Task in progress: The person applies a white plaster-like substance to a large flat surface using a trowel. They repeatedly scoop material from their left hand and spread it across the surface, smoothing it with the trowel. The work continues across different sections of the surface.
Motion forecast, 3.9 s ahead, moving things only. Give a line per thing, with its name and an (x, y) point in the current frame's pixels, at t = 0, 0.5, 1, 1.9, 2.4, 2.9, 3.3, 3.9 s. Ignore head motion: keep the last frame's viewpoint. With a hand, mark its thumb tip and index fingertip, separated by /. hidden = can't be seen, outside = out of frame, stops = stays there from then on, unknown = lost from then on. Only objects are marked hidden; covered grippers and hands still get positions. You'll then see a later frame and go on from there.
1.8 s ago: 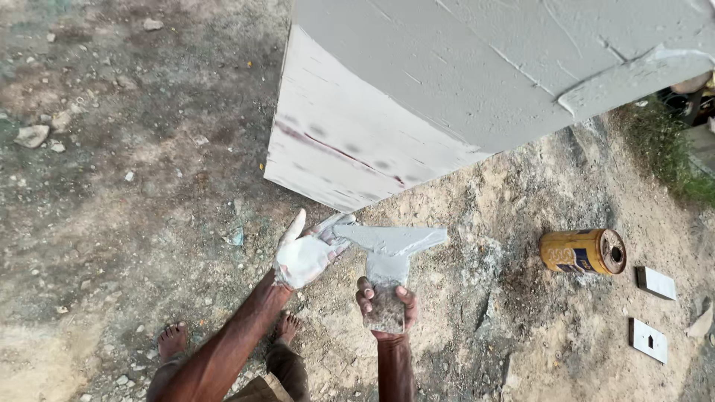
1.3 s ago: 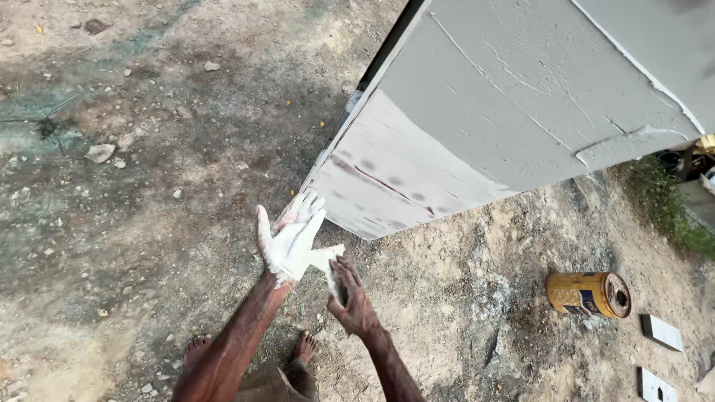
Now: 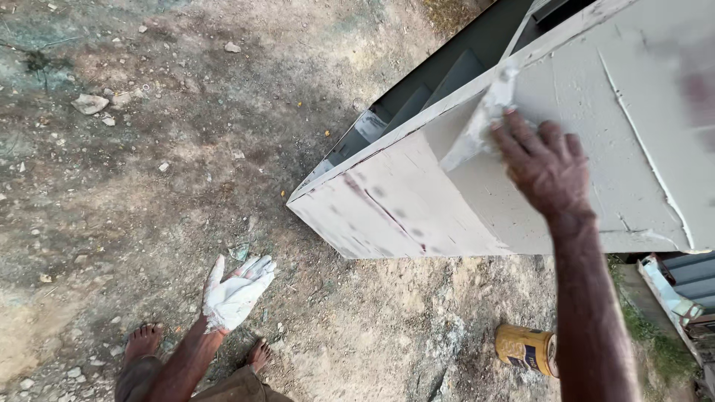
wide T-shaped metal trowel: (488, 117) (402, 245) (548, 254) (603, 63) (641, 154) (685, 286) (416, 290) (351, 291)
left hand: (220, 256)/(260, 255) (306, 207)/(349, 216) (283, 205)/(322, 215) (233, 270)/(263, 272) (287, 266)/(309, 272) (366, 267)/(379, 280) (394, 244)/(429, 257) (385, 217)/(383, 243)
right hand: (517, 161)/(495, 128) (416, 276)/(396, 250) (512, 274)/(529, 255) (582, 129)/(594, 82) (612, 208)/(632, 168) (661, 326)/(670, 294) (409, 328)/(425, 289) (352, 337)/(358, 297)

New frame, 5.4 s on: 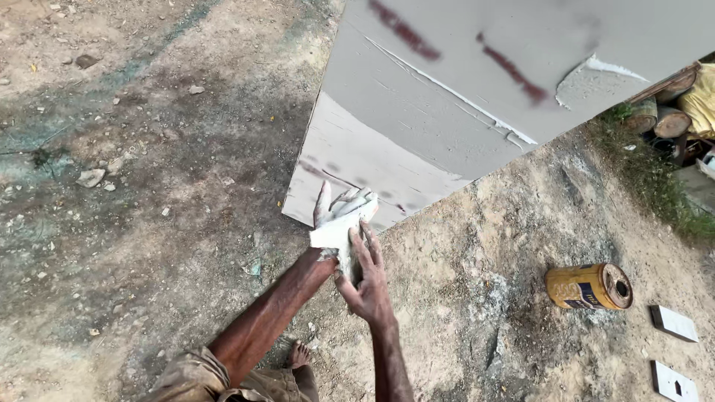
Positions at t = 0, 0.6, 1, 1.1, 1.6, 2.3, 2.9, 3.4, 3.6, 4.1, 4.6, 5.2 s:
wide T-shaped metal trowel: (344, 233) (457, 19) outside outside (523, 22) (508, 255) (300, 264) (329, 281) (302, 272) (364, 194) (389, 97) (414, 131)
left hand: (313, 186)/(359, 189) (224, 216)/(264, 208) (203, 251)/(238, 244) (194, 254)/(231, 246) (215, 255)/(248, 250) (347, 214)/(384, 222) (217, 207)/(256, 192) (225, 219)/(276, 217) (256, 205)/(294, 221) (228, 235)/(248, 244) (208, 329)/(233, 339) (237, 317)/(257, 329)
right hand: (358, 274)/(365, 238) (467, 79)/(454, 30) (481, 14)/outside (478, 16)/outside (528, 92)/(519, 34) (511, 279)/(496, 259) (306, 285)/(311, 252) (338, 296)/(322, 283) (308, 298)/(305, 281) (361, 226)/(370, 202) (422, 132)/(394, 108) (436, 166)/(412, 141)

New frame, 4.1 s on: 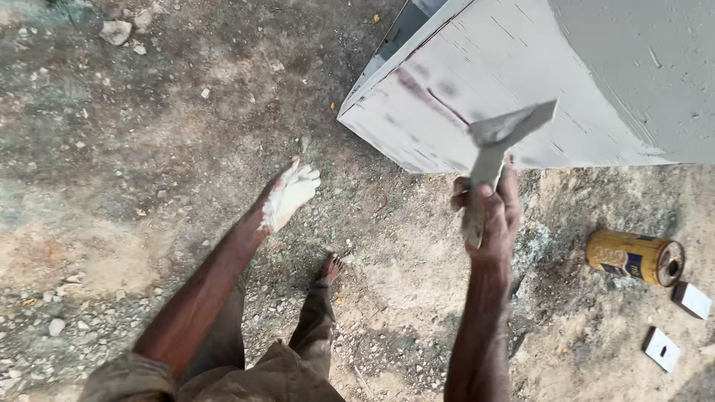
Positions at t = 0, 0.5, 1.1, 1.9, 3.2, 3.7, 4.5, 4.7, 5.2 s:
wide T-shaped metal trowel: (496, 145) outside (595, 56) (644, 176) (523, 95) (533, 26) (574, 129) (597, 162) (527, 202)
left hand: (296, 156)/(312, 165) (261, 247)/(282, 256) (290, 238)/(305, 249) (353, 229)/(363, 240) (289, 194)/(301, 198) (252, 239)/(269, 243) (297, 241)/(304, 246) (319, 242)/(322, 248) (422, 199)/(431, 208)
right hand: (485, 192)/(496, 156) (615, 63)/(599, 12) (598, 117)/(594, 75) (617, 195)/(632, 184) (499, 150)/(523, 111) (560, 87)/(543, 46) (571, 167)/(569, 143) (590, 193)/(593, 174) (513, 225)/(534, 201)

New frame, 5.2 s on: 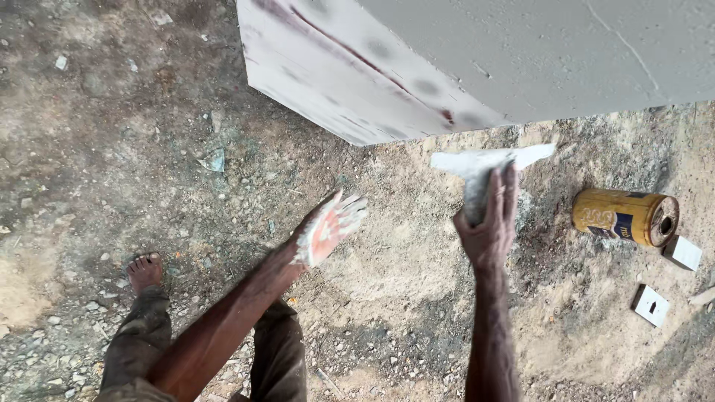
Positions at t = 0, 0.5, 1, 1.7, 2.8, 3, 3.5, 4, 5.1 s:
wide T-shaped metal trowel: (487, 172) (251, 224) (321, 215) outside (363, 246) (526, 185) hidden hidden (630, 198)
left hand: (336, 183)/(361, 191) (178, 152)/(269, 140) (173, 129)/(269, 133) (68, 231)/(144, 213) (91, 120)/(189, 117) (101, 139)/(184, 138) (92, 238)/(143, 222) (51, 266)/(107, 241) (388, 124)/(457, 168)
right hand: (471, 204)/(495, 170) (264, 281)/(274, 218) (335, 259)/(314, 212) (360, 39)/(316, 7) (382, 262)/(361, 234) (501, 244)/(513, 178) unknown

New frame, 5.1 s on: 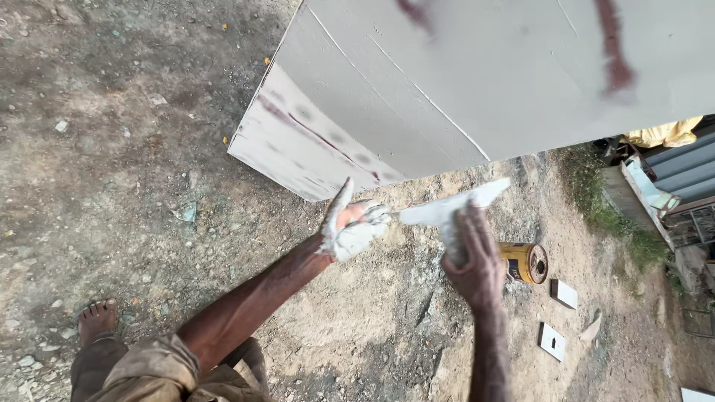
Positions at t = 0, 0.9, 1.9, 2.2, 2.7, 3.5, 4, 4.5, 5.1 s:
wide T-shaped metal trowel: (456, 214) (318, 258) (244, 259) (231, 269) (257, 261) (309, 198) outside outside (267, 251)
left hand: (337, 180)/(377, 204) (237, 177)/(295, 193) (256, 147)/(278, 126) (241, 189)/(272, 149) (192, 145)/(244, 177) (123, 144)/(195, 141) (108, 219)/(160, 214) (97, 227)/(151, 222) (135, 184)/(208, 185)
right hand: (453, 241)/(461, 208) (325, 287)/(314, 256) (280, 283)/(230, 258) (274, 285)/(226, 274) (283, 302)/(257, 297) (307, 230)/(319, 191) (462, 54)/outside (459, 54)/outside (287, 284)/(261, 252)

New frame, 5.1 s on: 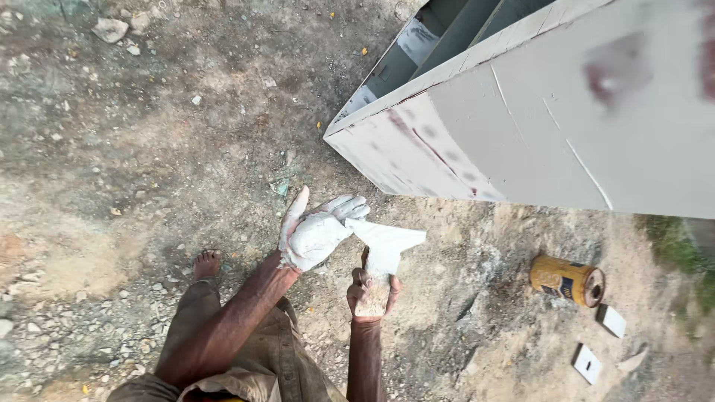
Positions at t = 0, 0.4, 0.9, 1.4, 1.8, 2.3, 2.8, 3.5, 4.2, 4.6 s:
wide T-shaped metal trowel: (383, 250) (352, 250) (370, 247) (415, 212) (471, 138) (501, 74) (497, 73) (542, 185) (401, 187) (343, 179)
left hand: (300, 185)/(353, 193) (341, 191)/(348, 203) (302, 181)/(305, 191) (322, 169)/(329, 178) (336, 174)/(345, 182) (332, 173)/(343, 181) (331, 177)/(341, 186) (338, 170)/(346, 177) (391, 149)/(409, 160) (324, 131)/(349, 128)
right hand: (399, 282)/(378, 250) (355, 279)/(354, 253) (380, 269)/(360, 252) (410, 236)/(408, 217) (462, 169)/(467, 147) (502, 124)/(496, 97) (499, 124)/(493, 103) (518, 200)/(527, 192) (387, 205)/(409, 192) (336, 199)/(350, 178)

